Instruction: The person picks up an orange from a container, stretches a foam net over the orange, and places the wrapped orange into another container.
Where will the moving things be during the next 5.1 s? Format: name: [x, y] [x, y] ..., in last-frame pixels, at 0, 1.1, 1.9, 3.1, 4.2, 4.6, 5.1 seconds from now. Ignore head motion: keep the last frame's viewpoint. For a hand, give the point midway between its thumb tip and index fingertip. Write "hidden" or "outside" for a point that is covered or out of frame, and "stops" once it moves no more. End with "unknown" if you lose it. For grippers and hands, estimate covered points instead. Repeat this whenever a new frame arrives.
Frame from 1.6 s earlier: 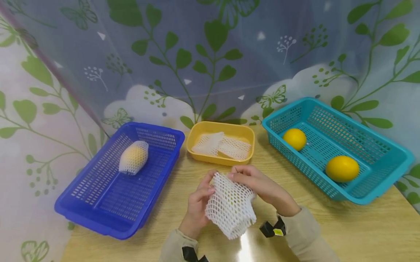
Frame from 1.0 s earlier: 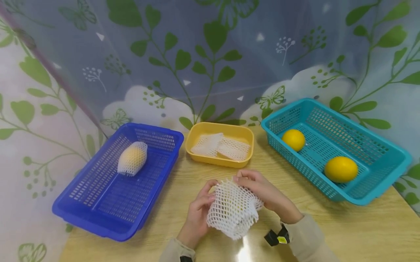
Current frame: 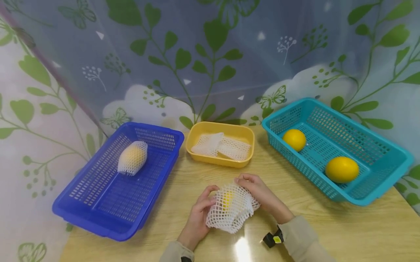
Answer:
orange: [230, 204] [234, 204] [235, 203] [228, 198] [228, 198] [228, 197] [222, 196]
white foam net: [231, 207] [232, 205] [235, 203] [232, 199] [231, 198] [230, 198] [225, 195]
left hand: [217, 191] [220, 191] [219, 187] [233, 195] [233, 195] [232, 195] [227, 191]

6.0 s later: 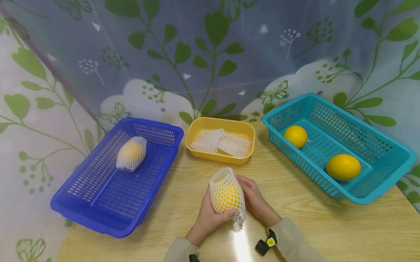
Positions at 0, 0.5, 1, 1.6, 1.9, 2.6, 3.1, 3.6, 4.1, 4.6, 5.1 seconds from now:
orange: [225, 195] [226, 196] [224, 190] [223, 185] [224, 183] [226, 181] [225, 182] [224, 181] [215, 181] [199, 169] [164, 169]
white foam net: [227, 196] [229, 196] [226, 193] [225, 188] [225, 187] [226, 183] [226, 184] [224, 183] [215, 183] [199, 172] [164, 171]
left hand: [228, 190] [230, 191] [225, 186] [218, 181] [217, 181] [214, 179] [216, 179] [215, 177] [214, 177] [196, 167] [160, 163]
right hand: [231, 177] [231, 177] [233, 177] [235, 177] [236, 176] [239, 176] [238, 178] [235, 178] [226, 179] [225, 164] [202, 157]

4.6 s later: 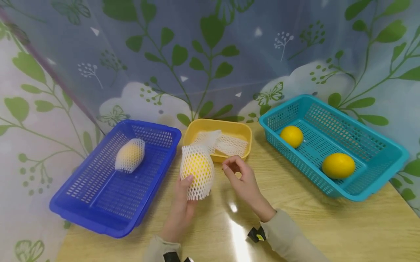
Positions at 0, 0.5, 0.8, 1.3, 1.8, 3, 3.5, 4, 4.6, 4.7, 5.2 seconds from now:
orange: [197, 170] [162, 170] [144, 170] [131, 158] [143, 154] [156, 153] [156, 157] [155, 161] stops
white foam net: [197, 172] [163, 172] [145, 172] [131, 160] [145, 154] [158, 153] [157, 157] [155, 163] stops
left hand: [194, 167] [158, 164] [142, 162] [138, 157] [147, 146] [160, 150] [158, 146] [172, 142] [195, 134] [202, 134] [243, 134]
right hand: [222, 164] [199, 157] [187, 157] [172, 160] [169, 161] [169, 162] [169, 161] [179, 160] [214, 144] [220, 140] [257, 117]

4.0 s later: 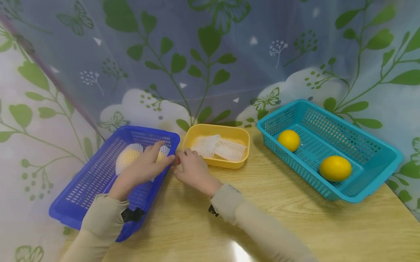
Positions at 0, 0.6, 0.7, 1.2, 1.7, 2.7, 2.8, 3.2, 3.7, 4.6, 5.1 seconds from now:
orange: [289, 140] [289, 140] [289, 140] [289, 140] [289, 140] [290, 142] [290, 142] [290, 139] [294, 133] [284, 127] [264, 142]
left hand: [171, 147] [194, 139] [201, 138] [241, 138] [267, 141] [282, 148] [282, 148] [280, 148] [278, 148] [270, 170] [250, 183]
right hand: [179, 164] [213, 148] [218, 144] [254, 121] [274, 114] [281, 145] [281, 145] [280, 141] [283, 134] [275, 130] [256, 147]

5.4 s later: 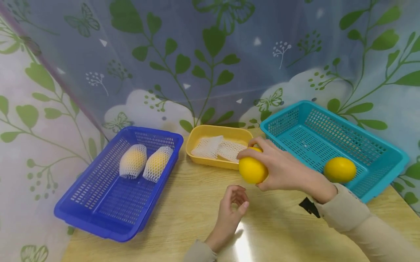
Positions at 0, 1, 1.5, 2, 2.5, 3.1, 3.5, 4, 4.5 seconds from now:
orange: [253, 167] [235, 194] [234, 193] [235, 196] stops
left hand: [246, 191] [239, 193] stops
right hand: [247, 169] [235, 188] [234, 188] [234, 191] [237, 195] stops

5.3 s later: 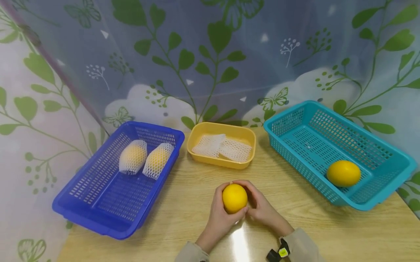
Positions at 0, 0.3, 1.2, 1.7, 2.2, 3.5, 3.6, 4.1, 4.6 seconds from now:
white foam net: [235, 150] [235, 150] [235, 150] [235, 150] [235, 150] [228, 149] [228, 149] [229, 146] [233, 140]
right hand: [238, 192] [240, 191] [242, 187] [244, 166] [233, 143] [233, 152] [233, 151] [233, 146] [236, 140]

